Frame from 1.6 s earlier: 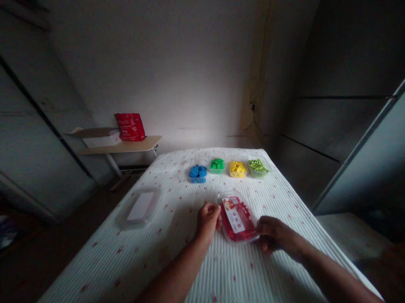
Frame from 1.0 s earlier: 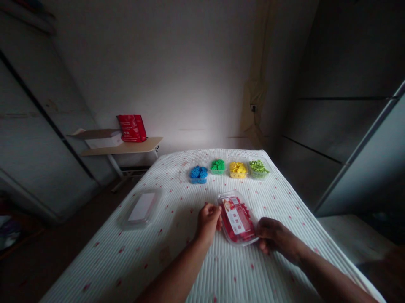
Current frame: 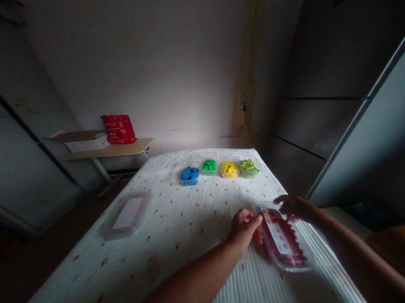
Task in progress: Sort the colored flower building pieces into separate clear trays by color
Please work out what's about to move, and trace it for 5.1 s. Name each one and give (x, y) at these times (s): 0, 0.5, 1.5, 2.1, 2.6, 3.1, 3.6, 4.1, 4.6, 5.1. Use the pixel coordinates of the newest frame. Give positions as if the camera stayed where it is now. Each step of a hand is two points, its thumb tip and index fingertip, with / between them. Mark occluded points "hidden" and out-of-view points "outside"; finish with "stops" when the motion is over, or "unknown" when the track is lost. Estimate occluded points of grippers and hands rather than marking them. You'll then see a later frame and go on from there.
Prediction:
lidded clear tray of red pieces: (283, 238) (293, 241) (287, 229) stops
clear tray of blue pieces: (190, 175) (190, 175) (183, 188) (186, 223) stops
clear lid with red label: (128, 213) (128, 213) (128, 213) (128, 213) (129, 212) (147, 193) (183, 211) (187, 215) stops
left hand: (262, 214)/(255, 219) (255, 228)/(251, 215) (179, 196)/(178, 191) (143, 220)/(133, 206) (138, 219)/(127, 208) (128, 208)/(146, 197) (168, 208)/(169, 218) (171, 214)/(167, 224) (179, 195)/(176, 201) (182, 194)/(179, 201)
right hand: (280, 212)/(274, 206) (285, 208)/(283, 203) (181, 200)/(190, 201) (201, 186)/(202, 190) (204, 187)/(205, 192) (202, 181)/(202, 179) (199, 187)/(196, 186) (203, 194)/(203, 195) (199, 193)/(207, 199) (201, 194)/(207, 198)

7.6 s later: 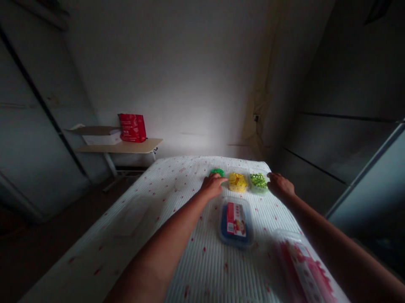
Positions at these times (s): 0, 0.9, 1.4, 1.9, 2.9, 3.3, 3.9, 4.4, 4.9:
clear tray of blue pieces: (236, 224) (236, 224) (236, 224) (246, 212) (267, 216) (277, 218) stops
clear tray of dark green pieces: (217, 174) (191, 180) (177, 183) (176, 184) (175, 185) (175, 185) (174, 189) (175, 220) (181, 238)
clear tray of yellow pieces: (237, 182) (210, 185) (196, 186) stops
clear tray of lime green pieces: (258, 182) (229, 180) (216, 181) stops
clear lid with red label: (236, 220) (236, 220) (236, 220) (247, 208) (268, 212) (279, 214) stops
left hand: (220, 187)/(227, 182) (202, 191)/(204, 188) (185, 196)/(190, 186) (190, 202)/(194, 194) outside/(281, 293) (202, 206)/(204, 205) (179, 195)/(177, 189) (172, 242)/(179, 246) (143, 226)/(132, 208)
right hand: (271, 184)/(267, 180) (238, 185)/(236, 181) (237, 190)/(240, 191) (258, 199)/(252, 195) unknown

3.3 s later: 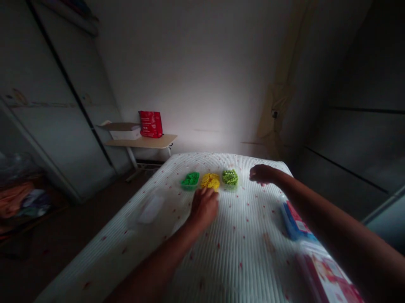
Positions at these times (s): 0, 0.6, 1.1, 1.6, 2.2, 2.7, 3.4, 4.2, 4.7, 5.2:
clear tray of dark green pieces: (190, 180) (189, 184) (191, 214) (196, 231) stops
plain clear lid: (150, 209) (150, 209) (150, 209) (150, 209) (150, 209) (150, 209) (149, 211) (151, 209) (154, 208) (182, 212)
left hand: (217, 203)/(219, 202) (194, 190)/(193, 185) (188, 234)/(195, 239) (162, 216)/(152, 199) (159, 215)/(153, 201) (164, 221)/(155, 205) (172, 199)/(169, 198) (174, 191)/(167, 188) (168, 184)/(161, 180) (173, 170)/(194, 172)
right hand: (252, 181)/(252, 183) (208, 199)/(204, 193) (217, 199)/(214, 201) (219, 199)/(220, 200) (220, 199)/(219, 200) (219, 199)/(219, 201) (219, 199)/(218, 200) (219, 200)/(218, 200) (219, 199)/(219, 200) (209, 189)/(210, 179)

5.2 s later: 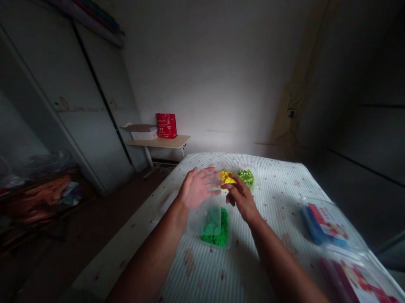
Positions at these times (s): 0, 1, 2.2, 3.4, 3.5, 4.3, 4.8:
clear tray of dark green pieces: (215, 227) (215, 227) (216, 226) (217, 225) (217, 226) (294, 172) (301, 181)
plain clear lid: (204, 206) (215, 220) (216, 221) (218, 220) (218, 221) (295, 167) (303, 177)
left hand: (196, 166)/(214, 169) (210, 194)/(208, 200) (207, 194)/(208, 202) (206, 216)/(203, 223) (206, 216)/(203, 224) (201, 214)/(204, 219) (203, 211)/(205, 217)
right hand: (229, 185)/(228, 176) (229, 198)/(232, 202) (232, 196)/(232, 204) (227, 222)/(230, 222) (229, 220)/(229, 223) (308, 172)/(306, 173) unknown

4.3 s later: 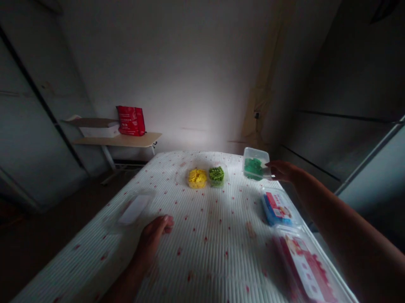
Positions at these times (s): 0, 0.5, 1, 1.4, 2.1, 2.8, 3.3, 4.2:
clear tray of dark green pieces: (255, 167) (261, 174) (266, 181) stops
clear tray of yellow pieces: (197, 178) (197, 178) (197, 178) (197, 178) (194, 182) (185, 218) stops
plain clear lid: (256, 162) (262, 170) (268, 178) stops
clear lid with red and white label: (134, 210) (134, 210) (134, 210) (134, 210) (134, 210) (135, 207) (168, 192) (188, 214)
left hand: (167, 218)/(172, 223) (169, 215)/(172, 221) (171, 215)/(173, 222) (172, 218)/(174, 224) (148, 216)/(146, 206) (139, 215)/(131, 201) (139, 205)/(163, 193) (173, 217)/(166, 231)

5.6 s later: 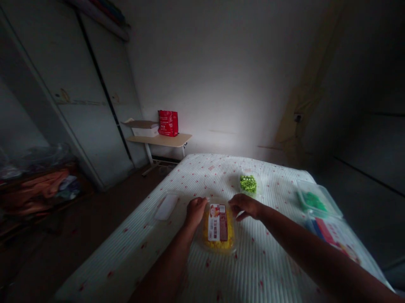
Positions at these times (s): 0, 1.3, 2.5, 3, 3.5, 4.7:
clear tray of yellow pieces: (218, 229) (291, 182) (275, 186) (282, 186) stops
clear tray of lime green pieces: (248, 184) (251, 185) (232, 196) (232, 198) (234, 227) (233, 242)
clear lid with red and white label: (218, 223) (291, 179) (275, 182) (282, 182) stops
left hand: (206, 198)/(205, 208) (244, 195)/(245, 192) (224, 208)/(222, 207) (227, 212)/(225, 211) (225, 249)/(223, 247) (167, 215)/(167, 207)
right hand: (229, 202)/(231, 208) (308, 173)/(310, 176) (261, 194)/(253, 187) (270, 192)/(261, 184) (253, 183)/(248, 171) (247, 198)/(248, 196)

